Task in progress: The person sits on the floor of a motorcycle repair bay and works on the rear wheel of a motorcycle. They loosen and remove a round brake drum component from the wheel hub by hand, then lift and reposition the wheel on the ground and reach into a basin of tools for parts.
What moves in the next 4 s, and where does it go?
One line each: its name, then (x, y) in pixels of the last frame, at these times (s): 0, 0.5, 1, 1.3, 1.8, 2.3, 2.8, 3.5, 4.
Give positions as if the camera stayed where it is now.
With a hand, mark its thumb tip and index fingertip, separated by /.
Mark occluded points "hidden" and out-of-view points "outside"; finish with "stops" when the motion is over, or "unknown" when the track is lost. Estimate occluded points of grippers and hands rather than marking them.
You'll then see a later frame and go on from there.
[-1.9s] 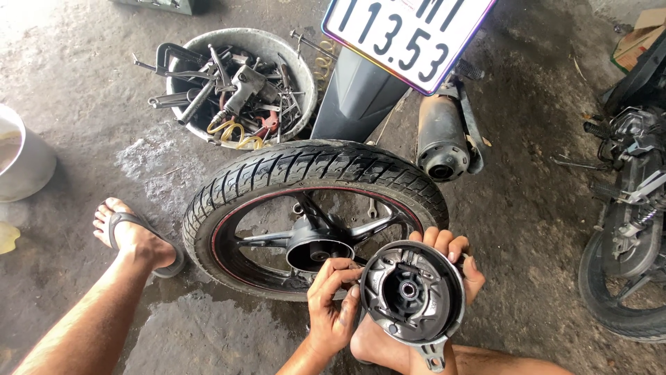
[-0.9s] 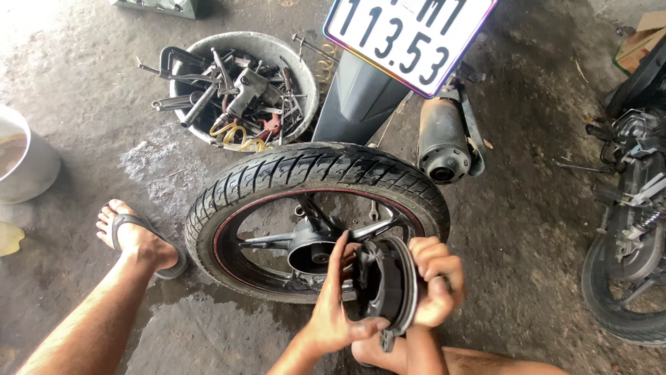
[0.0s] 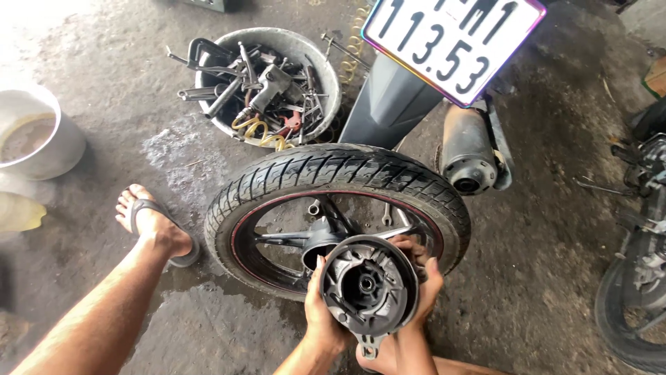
round drum brake plate with shoes: (368, 284) (361, 281) (355, 276) (349, 283) (362, 311) (332, 323) (330, 349) stops
left hand: (317, 260)/(347, 250) (314, 254)/(340, 248) (308, 248)/(337, 244) (311, 242)/(334, 244) (334, 260)/(355, 267) (315, 279)/(311, 286) (338, 286)/(331, 254) (348, 289)/(331, 250) (341, 282)/(335, 261)
right hand: (431, 260)/(402, 250) (428, 265)/(396, 247) (414, 268)/(390, 243) (430, 247)/(382, 230) (407, 278)/(349, 278) (364, 295)/(337, 312) (338, 306)/(316, 326) (341, 303)/(319, 320) (341, 301)/(322, 320)

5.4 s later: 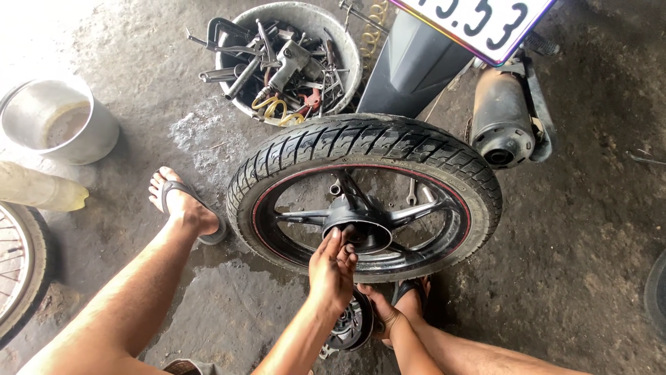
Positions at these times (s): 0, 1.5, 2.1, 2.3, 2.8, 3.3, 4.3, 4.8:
round drum brake plate with shoes: (350, 323) (351, 318) (361, 282) (377, 278) (388, 280) (397, 262) (374, 260) (373, 266)
left hand: (336, 232)/(343, 226) (338, 231)/(341, 234) (306, 223)/(314, 215) (323, 245)/(348, 251) (326, 254)/(363, 253) (332, 252)/(364, 248) (325, 244)/(339, 248) (321, 242)/(345, 248)
right hand: (359, 293)/(334, 315) (365, 282)/(342, 292) (397, 279)/(362, 277) (422, 275)/(378, 268) (440, 261)/(421, 248) (439, 234)/(420, 230) (432, 234)/(411, 235) (429, 241)/(409, 246)

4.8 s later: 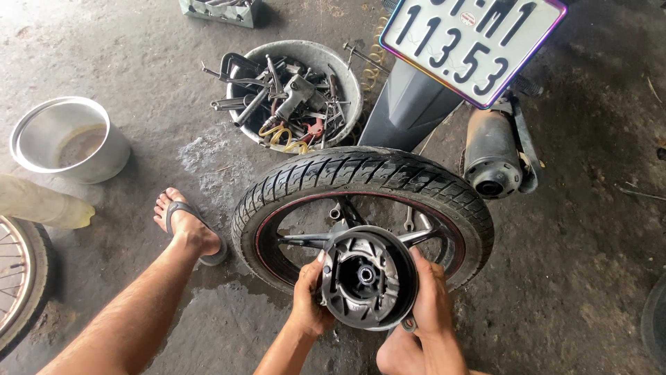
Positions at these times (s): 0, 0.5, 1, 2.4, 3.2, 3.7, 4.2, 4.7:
round drum brake plate with shoes: (369, 278) (366, 282) (366, 284) (378, 281) (383, 313) (393, 312) (395, 310) (415, 305)
left hand: (321, 254)/(343, 260) (316, 256)/(333, 267) (316, 258)/(333, 269) (330, 265)/(358, 262) (355, 280)/(378, 298) (357, 281)/(358, 310) (355, 283)/(355, 292) (365, 300)/(357, 262)
right hand: (423, 254)/(404, 260) (417, 263)/(402, 258) (418, 258)/(397, 276) (395, 289)/(440, 259) (408, 282)/(357, 286) (405, 284)/(369, 279) (414, 280)/(378, 272) (417, 276)/(405, 267)

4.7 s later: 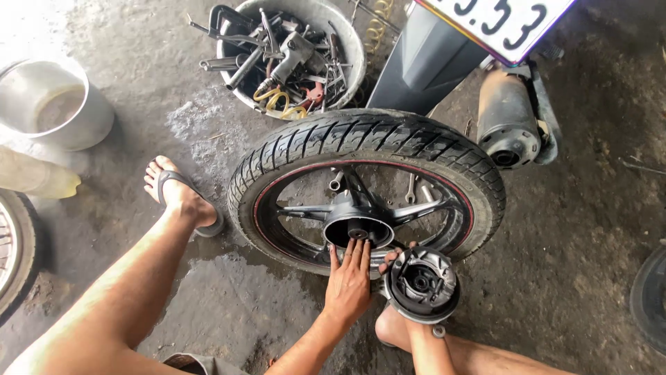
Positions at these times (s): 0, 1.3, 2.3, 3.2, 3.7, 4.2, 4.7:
round drum brake plate with shoes: (421, 284) (429, 284) (456, 289) hidden hidden (519, 277) hidden
black alloy wheel with red-striped rim: (364, 198) (364, 198) (364, 198) (364, 198) (371, 220) (367, 223) (346, 233)
left hand: (371, 279)/(364, 241) (349, 249)/(352, 219) (348, 226)/(353, 225) (358, 184)/(354, 170) (418, 108)/(390, 105) (407, 126)/(374, 122) (294, 145)/(284, 145)
right hand: (424, 255)/(413, 246) (454, 254)/(423, 240) (478, 251)/(448, 241) unknown

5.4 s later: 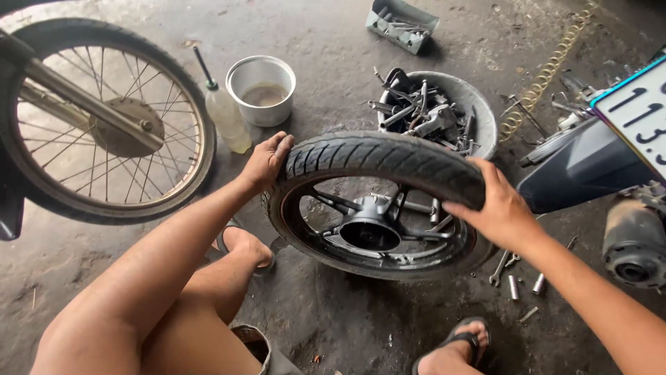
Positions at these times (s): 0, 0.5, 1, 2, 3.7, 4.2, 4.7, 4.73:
black alloy wheel with red-striped rim: (379, 211) (375, 197) (363, 200) (350, 216) (346, 185) stops
left hand: (291, 141)/(290, 145) (267, 178)/(284, 188) (267, 165)/(280, 179) (280, 190)/(263, 197) (272, 208)/(258, 191) stops
right hand: (444, 208)/(473, 158) (428, 145)/(439, 114) (404, 132)/(417, 125) (386, 163)/(395, 159) unknown

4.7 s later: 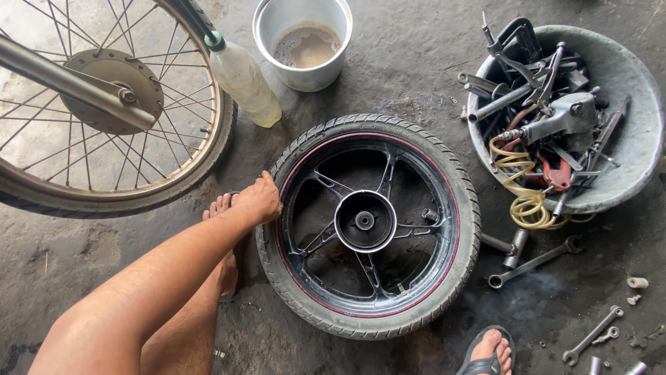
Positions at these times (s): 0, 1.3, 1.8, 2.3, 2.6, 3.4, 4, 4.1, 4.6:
round gray basin of tools: (565, 119) (565, 119) (565, 119) (565, 119) (565, 119) (565, 119) (547, 115) (545, 117) (539, 119)
left hand: (276, 201)/(261, 172) (276, 201)/(258, 170) (271, 201)/(255, 180) (263, 199)/(247, 183) (262, 196)/(246, 177) (259, 194)/(245, 180) (259, 192)/(244, 176) stops

